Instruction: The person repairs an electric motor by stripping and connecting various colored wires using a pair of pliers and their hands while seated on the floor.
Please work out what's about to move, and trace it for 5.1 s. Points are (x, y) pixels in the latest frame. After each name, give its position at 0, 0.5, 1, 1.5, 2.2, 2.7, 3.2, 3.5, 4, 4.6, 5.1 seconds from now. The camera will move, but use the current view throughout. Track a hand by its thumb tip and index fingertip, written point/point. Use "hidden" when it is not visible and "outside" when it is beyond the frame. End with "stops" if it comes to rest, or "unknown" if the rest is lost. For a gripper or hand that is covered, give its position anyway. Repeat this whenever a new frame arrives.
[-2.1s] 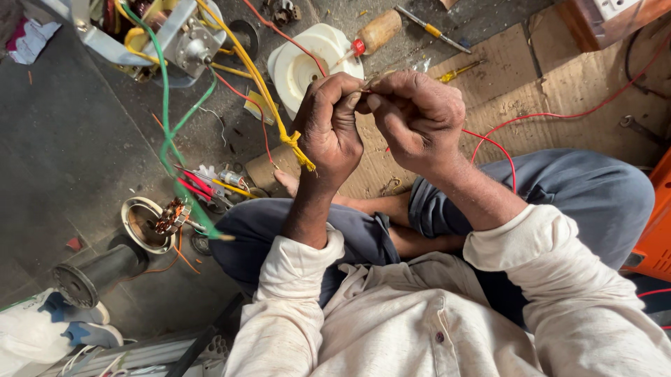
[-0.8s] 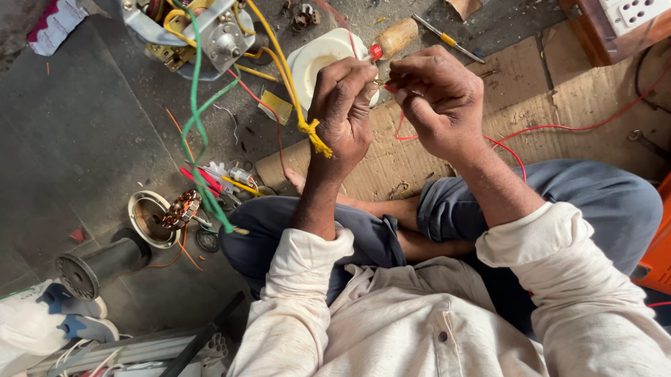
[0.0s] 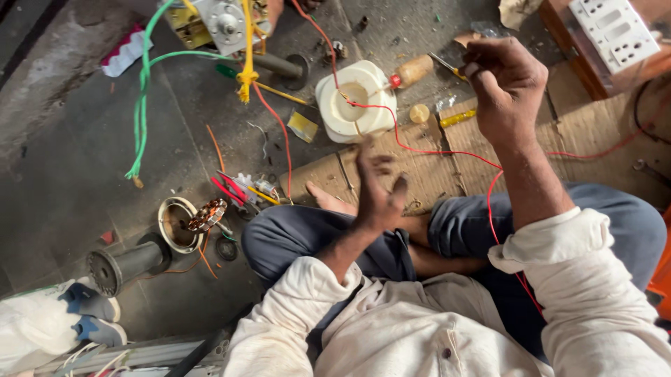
left hand: (402, 175)/(368, 137) (426, 166)/(415, 137) (428, 166)/(427, 147) (431, 167)/(430, 150) stops
right hand: (480, 69)/(471, 49) (449, 78)/(443, 67) (434, 92)/(429, 82) (429, 97)/(425, 87) (427, 99)/(423, 89) stops

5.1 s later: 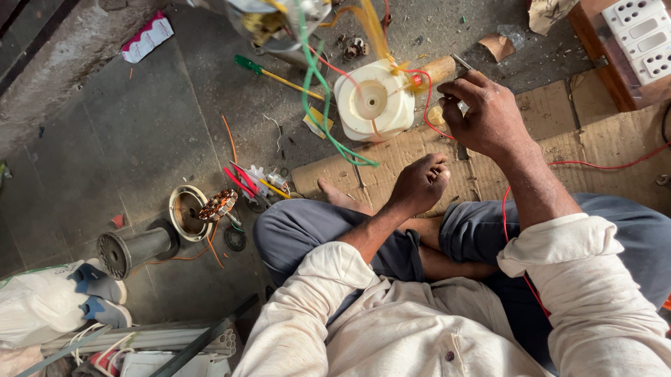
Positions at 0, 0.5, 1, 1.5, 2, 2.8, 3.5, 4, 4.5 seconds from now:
left hand: (446, 173)/(445, 158) (447, 174)/(445, 158) (447, 175)/(447, 159) (447, 175)/(446, 160) (448, 176)/(447, 160) (450, 177)/(449, 162) (450, 178)/(449, 162) (454, 182)/(452, 166) (459, 194)/(464, 179)
right hand: (446, 103)/(443, 90) (445, 104)/(442, 91) (446, 105)/(442, 92) (445, 105)/(440, 92) (446, 105)/(442, 92) (446, 106)/(443, 94) (449, 103)/(445, 92) (486, 85)/(479, 77) outside

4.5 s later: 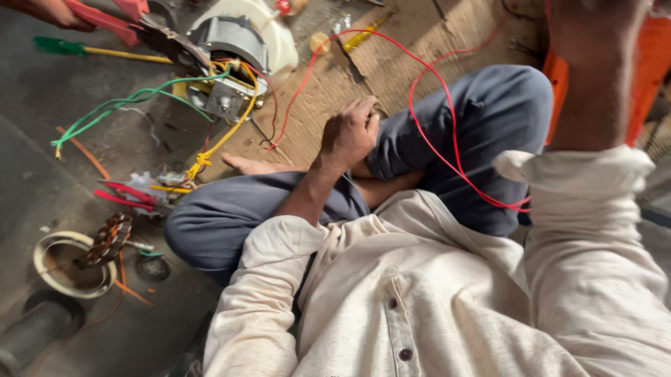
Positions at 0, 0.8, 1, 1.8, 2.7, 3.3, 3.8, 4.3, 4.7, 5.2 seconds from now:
red test lead wire: (413, 105) (413, 135) (396, 108) (349, 192) (333, 242) (336, 229) (334, 235) (339, 239) (326, 217) (287, 220)
left hand: (377, 118)/(375, 102) (398, 137)/(400, 129) (378, 118)/(378, 115) (368, 140)/(356, 117) (275, 162)/(292, 168) (287, 157)/(294, 148) (289, 158)/(298, 150) (288, 156)/(298, 150) (227, 165)/(245, 165) (127, 186)/(145, 170)
right hand: outside (411, 109)/(408, 102) (386, 149)/(395, 137) (364, 231)/(355, 220) (376, 209)/(369, 179) (370, 170)/(367, 158) (366, 157)/(364, 149) (366, 155)/(366, 144) (364, 143)/(363, 136) outside

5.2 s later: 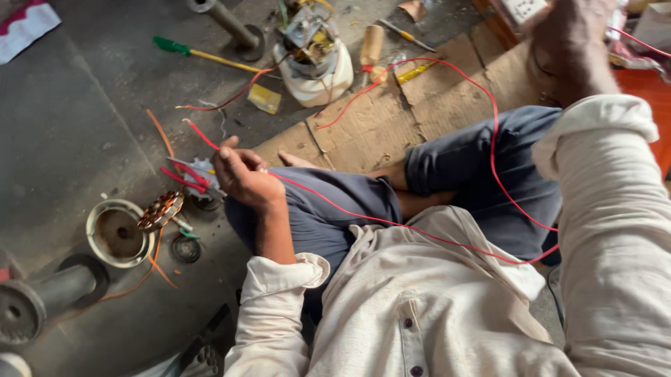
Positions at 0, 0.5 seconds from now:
red test lead wire: (351, 213) (366, 218)
orange electric plug: (576, 4) outside
right hand: (555, 31)/(559, 29) (539, 30)/(542, 28)

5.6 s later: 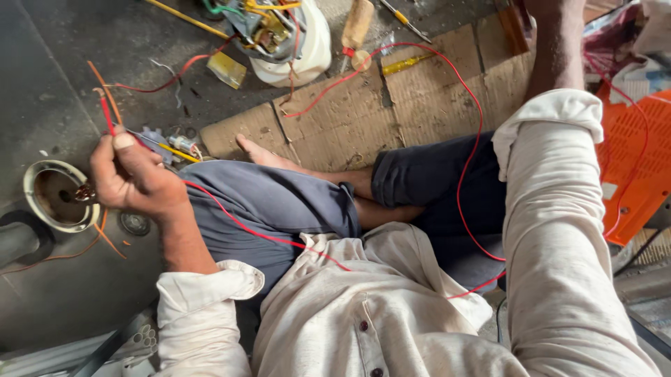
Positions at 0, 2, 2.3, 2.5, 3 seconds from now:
red test lead wire: (262, 236) (287, 221) (291, 220) stops
left hand: (127, 138)/(128, 130) (136, 111)/(143, 114) stops

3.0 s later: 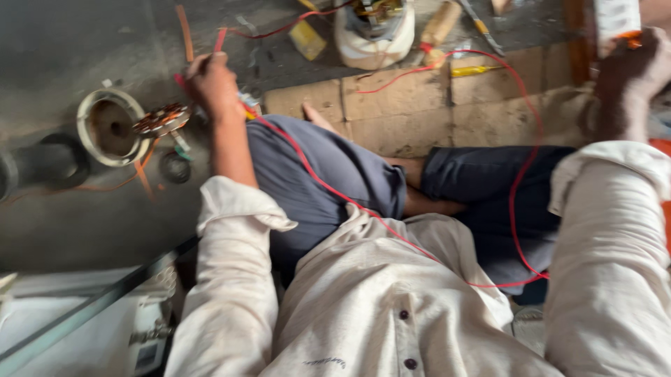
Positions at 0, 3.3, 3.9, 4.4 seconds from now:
red test lead wire: (526, 94) (526, 94) (524, 62) (526, 60)
red test lead wire: (341, 196) (390, 209) (373, 193) (381, 188)
orange electric plug: (629, 39) hidden outside outside
left hand: (216, 54)/(220, 60) (359, 79)/(354, 81) (235, 50)/(235, 51) (226, 47)/(226, 49)
right hand: (627, 27)/(630, 15) (569, 69)/(597, 38) (547, 72)/(545, 62) (540, 70)/(539, 60)

